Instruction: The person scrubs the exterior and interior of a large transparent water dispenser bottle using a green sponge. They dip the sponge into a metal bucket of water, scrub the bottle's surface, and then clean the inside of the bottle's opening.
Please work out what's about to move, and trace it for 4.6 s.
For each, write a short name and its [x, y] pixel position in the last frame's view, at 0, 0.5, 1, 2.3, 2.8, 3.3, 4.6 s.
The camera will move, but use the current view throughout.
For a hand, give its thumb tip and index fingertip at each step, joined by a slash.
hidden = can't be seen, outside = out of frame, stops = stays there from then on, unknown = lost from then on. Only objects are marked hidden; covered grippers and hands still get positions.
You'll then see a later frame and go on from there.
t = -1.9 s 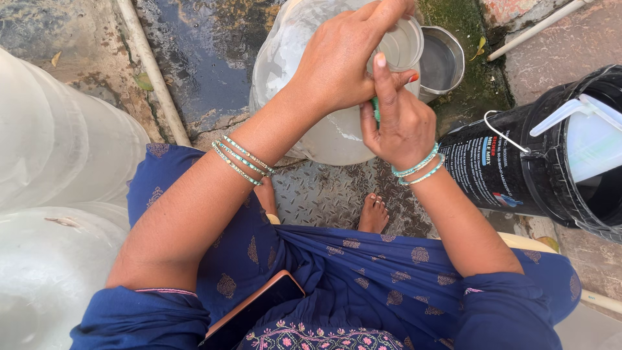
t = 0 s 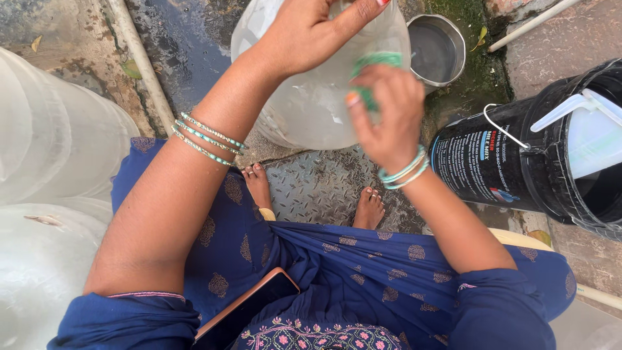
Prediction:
large transparent water bottle: [321, 63] [323, 64] [327, 63] [328, 67] [342, 75] [354, 92] [353, 93]
green scrubbing sponge: [375, 74] [377, 47] [347, 76] [358, 64] [383, 76] [400, 67] [409, 65]
left hand: [377, 5]/outside [359, 3]/[354, 4] [373, 12]/[379, 1] [373, 6]/[393, 1] [356, 59]/[410, 9] [364, 69]/outside [380, 8]/[417, 2]
right hand: [353, 99]/[359, 86] [357, 122]/[356, 59] [304, 144]/[322, 76] [324, 144]/[367, 61] [341, 141]/[405, 62] [464, 108]/[389, 44] [436, 49]/[410, 37]

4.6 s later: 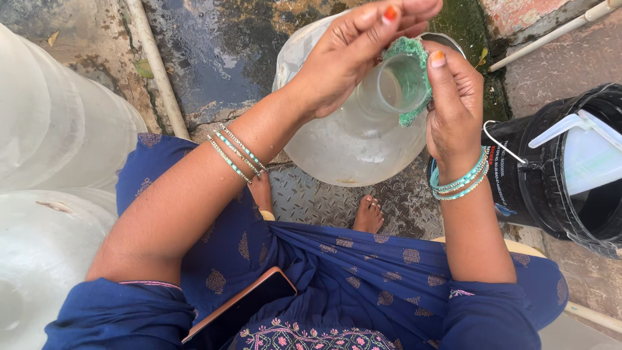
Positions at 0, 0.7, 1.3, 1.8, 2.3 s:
large transparent water bottle: [358, 99] [364, 125] [366, 125] [345, 89] [337, 78]
green scrubbing sponge: [413, 76] [459, 85] [458, 103] [438, 70] [371, 104]
left hand: [388, 20]/[422, 17] [435, 133]/[444, 100] [444, 142]/[451, 94] [403, 62]/[401, 42] [392, 55]/[387, 21]
right hand: [438, 62]/[414, 49] [432, 105]/[437, 93] [446, 97]/[455, 98] [449, 53]/[452, 59] [328, 128]/[332, 92]

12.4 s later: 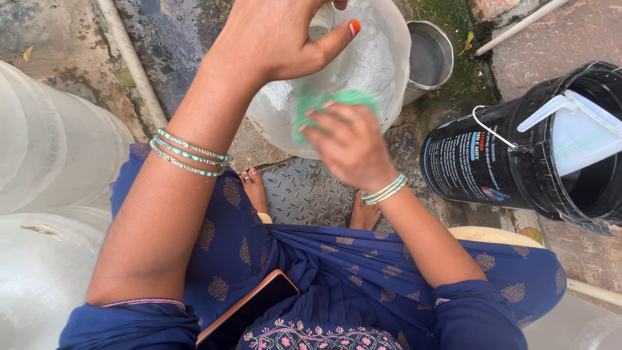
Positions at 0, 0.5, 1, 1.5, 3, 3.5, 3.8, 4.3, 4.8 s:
large transparent water bottle: hidden [327, 78] [327, 74] [329, 73] [333, 63] [339, 60] [338, 60] [341, 59] [343, 65]
green scrubbing sponge: [333, 112] [402, 37] [349, 100] [392, 67] [337, 91] [356, 76] [392, 65] [408, 51] [428, 55]
right hand: [317, 140]/[309, 133] [373, 92]/[375, 57] [324, 153]/[316, 115] [432, 45]/[391, 23] [256, 151]/[286, 85] [293, 129]/[319, 72] [341, 106]/[346, 62] [378, 59]/outside [427, 92]/[404, 26]

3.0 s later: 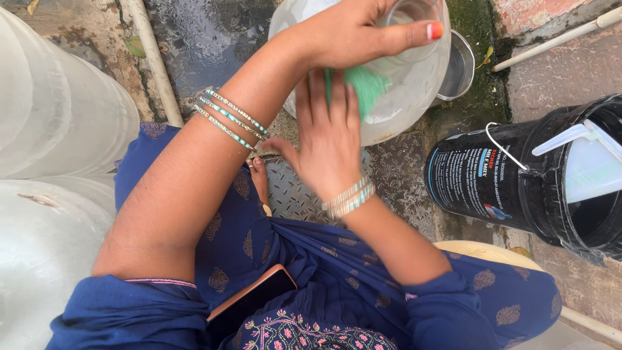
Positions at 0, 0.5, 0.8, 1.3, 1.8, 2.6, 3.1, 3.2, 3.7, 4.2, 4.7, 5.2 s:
large transparent water bottle: [360, 60] [367, 58] [365, 57] [368, 57] [368, 63] [369, 67] [373, 66] [372, 67] [367, 68] [366, 70] [373, 85] [383, 63]
green scrubbing sponge: [358, 89] [379, 76] [419, 70] [443, 58] [461, 64] [493, 92] [520, 77] [474, 91] [477, 81] [468, 89] [466, 110] [424, 79]
left hand: [433, 33]/[437, 16] [436, 34]/[437, 32] outside/[442, 32] [427, 25]/[444, 27] [437, 46]/[454, 37] [432, 82]/[449, 3] [430, 75]/[468, 14] [431, 83]/[467, 19] [438, 110]/[467, 48] [432, 111]/[462, 20] [410, 138]/[473, 44] [411, 89]/[435, 17]
right hand: [267, 141]/[306, 76] [307, 123]/[341, 67] [360, 105]/[373, 61] [408, 61]/outside [452, 103]/[442, 31] [508, 79]/[495, 73] [561, 103]/[519, 66] [499, 117]/[478, 83] [458, 84]/[479, 106] [442, 103]/[472, 112] [492, 106]/[461, 102] [411, 93]/[439, 91]

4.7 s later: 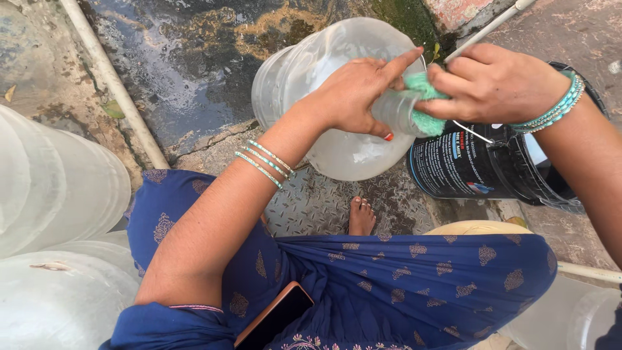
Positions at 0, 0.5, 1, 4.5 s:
large transparent water bottle: [342, 99] [346, 79] [328, 103] hidden
green scrubbing sponge: [426, 103] [383, 85] [396, 107] [400, 81]
left hand: [385, 138]/[417, 48] [376, 96]/[380, 33] [347, 141]/[395, 83] unknown
right hand: [447, 96]/[421, 98] [375, 99]/[399, 92] [420, 97]/[391, 97] [424, 76]/[411, 73]

